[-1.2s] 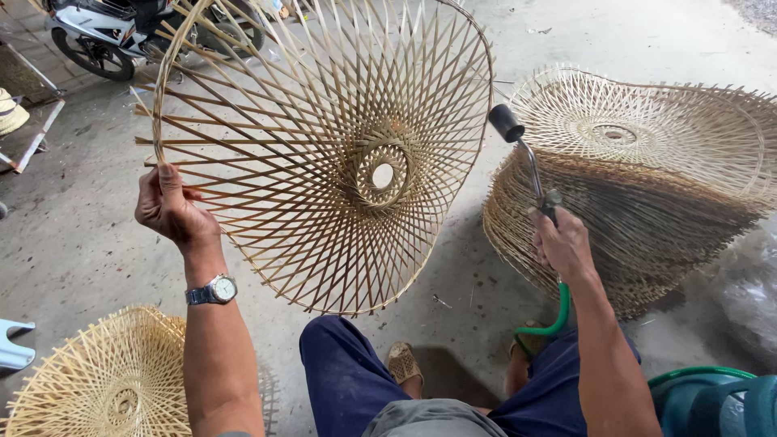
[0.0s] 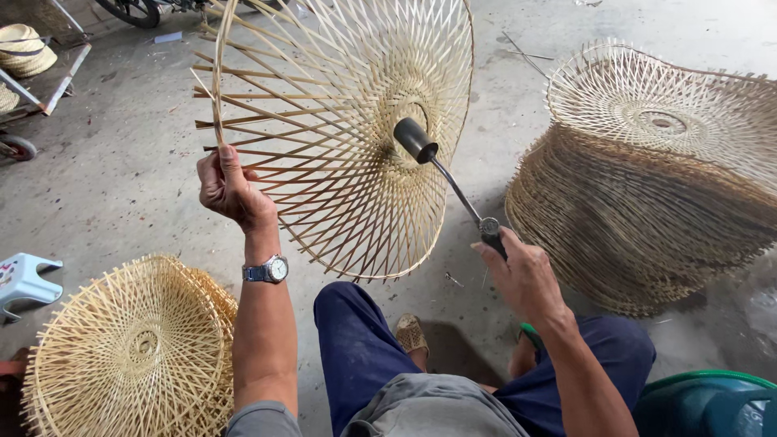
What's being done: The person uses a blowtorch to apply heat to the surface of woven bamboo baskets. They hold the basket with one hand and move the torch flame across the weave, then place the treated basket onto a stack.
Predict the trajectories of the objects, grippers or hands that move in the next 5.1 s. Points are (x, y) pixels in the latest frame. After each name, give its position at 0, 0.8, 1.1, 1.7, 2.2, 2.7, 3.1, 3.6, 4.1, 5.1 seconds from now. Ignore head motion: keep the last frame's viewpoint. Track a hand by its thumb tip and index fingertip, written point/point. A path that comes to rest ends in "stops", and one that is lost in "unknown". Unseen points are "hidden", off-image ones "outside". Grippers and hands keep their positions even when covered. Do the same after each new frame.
woven bamboo basket: (364, 121) (387, 127) (400, 135) (383, 125) (354, 111) (330, 107) (322, 108) (327, 101) (328, 119) (326, 118)
blowtorch with green hose: (459, 194) (438, 203) (432, 204) (434, 229) (448, 249) (463, 257) (465, 258) (472, 223) (479, 271) (474, 232)
left hand: (223, 147)/(236, 158) (275, 160)/(289, 171) (311, 162)/(318, 168) (293, 140)/(300, 145) (251, 115)/(262, 115) (201, 99)/(212, 94) (161, 100)/(170, 98) (150, 122)/(164, 130) (132, 132)/(145, 139) (133, 132)/(143, 142)
right hand: (479, 248)/(496, 251) (469, 261)/(475, 247) (462, 260)/(469, 244) (460, 287)/(468, 289) (470, 308)/(477, 309) (484, 313)/(485, 318) (484, 307)/(487, 315) (485, 282)/(487, 291) (498, 320)/(500, 338) (493, 285)/(489, 291)

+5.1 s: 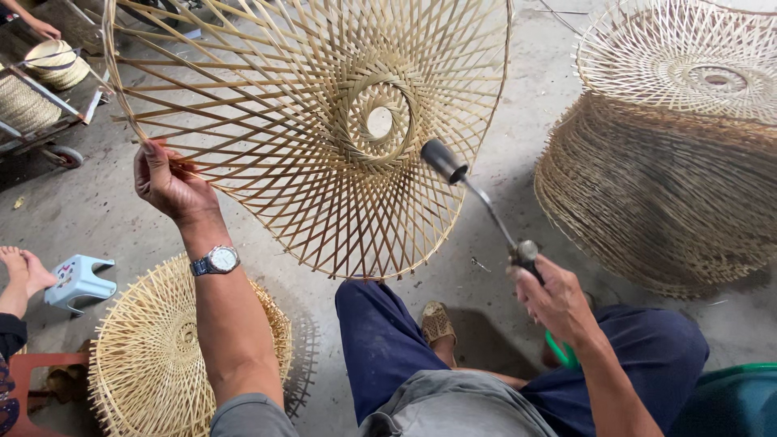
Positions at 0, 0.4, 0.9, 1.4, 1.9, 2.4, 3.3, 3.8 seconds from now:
woven bamboo basket: (334, 109) (354, 117) (349, 122) (339, 117) (340, 123) (331, 115) (313, 91) (334, 99)
blowtorch with green hose: (495, 217) (492, 172) (528, 183) (533, 157) (553, 106) (546, 203) (532, 201) (521, 171)
left hand: (148, 143)/(159, 152) (168, 141)/(184, 145) (165, 145)/(179, 152) (156, 148)/(169, 156) (156, 152)/(172, 160) (140, 150)/(156, 158) (124, 133)/(141, 146) (145, 134)/(161, 145)
right hand: (517, 272)/(514, 279) (511, 234)/(521, 250) (536, 237)/(542, 259) (552, 212)/(543, 219) (568, 170)/(562, 176) (558, 247)/(566, 270) (542, 240)/(550, 258) (539, 217)/(541, 234)

